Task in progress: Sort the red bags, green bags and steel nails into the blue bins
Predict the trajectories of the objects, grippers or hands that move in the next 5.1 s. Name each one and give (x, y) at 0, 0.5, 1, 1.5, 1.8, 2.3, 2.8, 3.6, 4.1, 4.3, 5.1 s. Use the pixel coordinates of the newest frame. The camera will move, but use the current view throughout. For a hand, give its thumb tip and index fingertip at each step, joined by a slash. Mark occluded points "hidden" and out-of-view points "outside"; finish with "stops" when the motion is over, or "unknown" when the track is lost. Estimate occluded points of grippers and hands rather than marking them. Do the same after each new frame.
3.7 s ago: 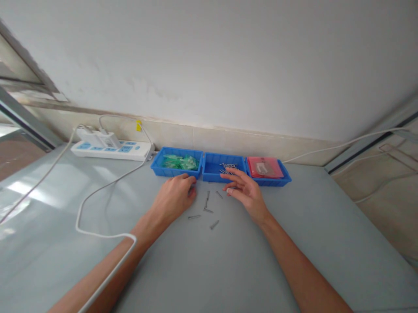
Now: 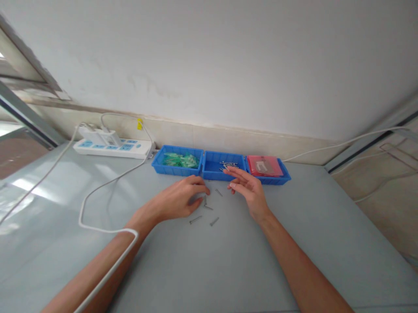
steel nail: (205, 201) (215, 202) (210, 192) (215, 192) hidden hidden hidden hidden hidden hidden hidden
left hand: (201, 198)/(209, 196) (207, 200)/(216, 199) (209, 192)/(210, 195) (211, 193)/(212, 195) (210, 192)/(219, 187) (209, 194)/(210, 199) (212, 190)/(215, 192) (206, 190)/(209, 186) (209, 190)/(212, 192) (211, 190)/(214, 191) (210, 209)/(206, 209)
right hand: (230, 185)/(227, 168) (231, 184)/(233, 164) (225, 191)/(221, 180) (221, 198)/(215, 192) (229, 186)/(226, 168) (228, 188)/(224, 176) (224, 192)/(220, 188) (232, 183)/(231, 165) (227, 188)/(223, 179) (225, 192)/(220, 185) (231, 185)/(226, 173)

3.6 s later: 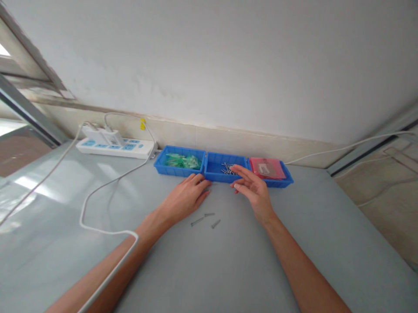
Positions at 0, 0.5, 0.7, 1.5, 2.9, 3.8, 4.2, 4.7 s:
steel nail: (197, 222) (197, 222) (197, 222) (197, 222) (197, 222) (209, 203) (213, 195) (215, 193)
steel nail: (209, 215) (209, 215) (209, 215) (208, 207) (218, 197) hidden hidden hidden
left hand: (209, 191)/(211, 187) (211, 191)/(214, 193) (214, 192)/(217, 193) (212, 211)/(208, 210) (217, 197)/(214, 194) (194, 217)/(192, 222) (206, 196)/(216, 190) (210, 196)/(209, 196)
right hand: (235, 185)/(234, 167) (230, 190)/(226, 180) (228, 194)/(223, 186) (233, 187)/(229, 174) (223, 198)/(220, 194) (232, 188)/(231, 172) (233, 188)/(231, 173) (232, 189)/(230, 176)

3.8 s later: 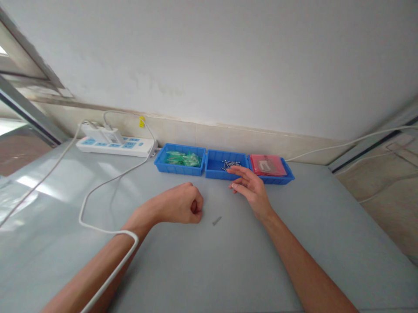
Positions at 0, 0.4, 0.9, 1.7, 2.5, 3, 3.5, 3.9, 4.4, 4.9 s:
steel nail: (217, 221) (217, 221) (217, 221) (217, 221) (217, 221) (225, 226) (238, 221) (233, 209) (221, 193) (221, 188)
steel nail: (209, 200) (213, 193) (215, 190) (218, 186) hidden hidden hidden hidden hidden hidden
left hand: (195, 215)/(193, 220) (207, 193)/(216, 188) (210, 194)/(209, 194) (215, 190)/(216, 190) (208, 212)/(222, 216) (218, 217)/(220, 221) (224, 213)/(224, 218) (232, 220)/(234, 217) (215, 196)/(222, 197) (218, 189)/(216, 189)
right hand: (232, 185)/(232, 169) (233, 185)/(232, 170) (233, 186)/(230, 173) (226, 193)/(221, 184) (234, 185)/(230, 177) (235, 183)/(235, 164) (236, 183)/(235, 167) (236, 182)/(235, 168) (233, 186)/(230, 174) (229, 191)/(225, 187)

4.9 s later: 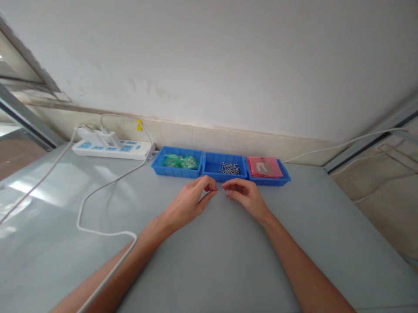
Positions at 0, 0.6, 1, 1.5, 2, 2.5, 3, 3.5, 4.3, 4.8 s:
left hand: (215, 191)/(214, 191) (215, 190)/(218, 184) (212, 188)/(218, 178) (211, 188)/(212, 190) (206, 203)/(200, 209) (211, 186)/(215, 176) (209, 182)/(210, 186) (192, 177)/(194, 170) (188, 178)/(193, 177) (199, 175)/(204, 169)
right hand: (227, 193)/(223, 188) (234, 185)/(230, 170) (234, 185)/(229, 172) (230, 189)/(230, 196) (232, 191)/(247, 195) (234, 181)/(237, 180) (235, 179)/(240, 182) (234, 180)/(234, 173) (232, 175)/(232, 175) (247, 169)/(244, 172)

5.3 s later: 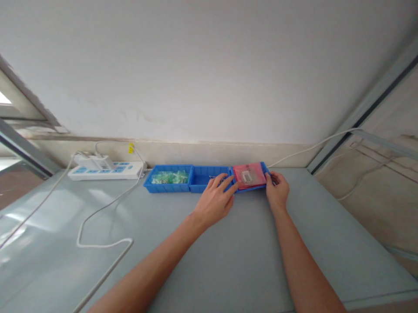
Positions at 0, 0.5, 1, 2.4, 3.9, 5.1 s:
blue bin for nails: (211, 179) (211, 179) (211, 179) (211, 179) (211, 182) (213, 188)
pile of steel nails: (215, 178) (215, 178) (215, 178) (215, 178) (215, 184) (214, 197)
left hand: (232, 196)/(240, 185) (234, 192)/(240, 180) (200, 191)/(195, 174) (202, 209)/(195, 217) (199, 195)/(205, 188) (215, 215)/(210, 211)
right hand: (268, 174)/(268, 174) (272, 172)/(268, 172) (230, 182)/(230, 174) (222, 208)/(234, 206) (232, 185)/(229, 180) (228, 199)/(227, 176)

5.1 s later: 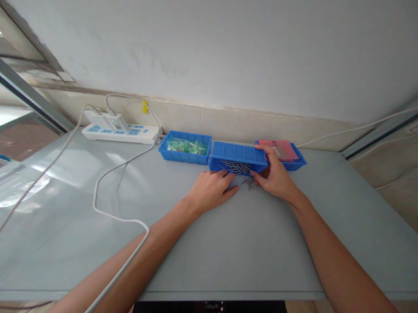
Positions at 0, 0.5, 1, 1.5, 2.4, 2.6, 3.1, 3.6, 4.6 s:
blue bin for green bags: (185, 147) (185, 147) (185, 147) (185, 145) (186, 147) (182, 156) (182, 146) (230, 153) (178, 136)
blue bin for nails: (238, 159) (240, 158) (243, 150) (238, 146) (233, 151) stops
bunch of green bags: (187, 147) (187, 147) (187, 147) (180, 143) (189, 147) (185, 157) (182, 143) (196, 163) (221, 196)
pile of steel nails: (238, 169) (242, 181) (242, 181) (242, 181) (242, 181) (242, 181) (242, 181) (242, 181) hidden
left hand: (237, 187)/(230, 183) (240, 190)/(232, 184) (240, 179)/(235, 181) (206, 151)/(209, 148) (178, 159)/(183, 153) (166, 167)/(172, 165) (168, 157)/(148, 131) (243, 167)/(212, 117) (162, 133)/(136, 114)
right hand: (252, 173)/(254, 148) (255, 171)/(258, 148) (254, 164)/(266, 138) (256, 151)/(251, 127) (239, 162)/(236, 157) (211, 175)/(205, 157) (200, 167)/(199, 171) (255, 159)/(251, 165) (197, 157)/(197, 155)

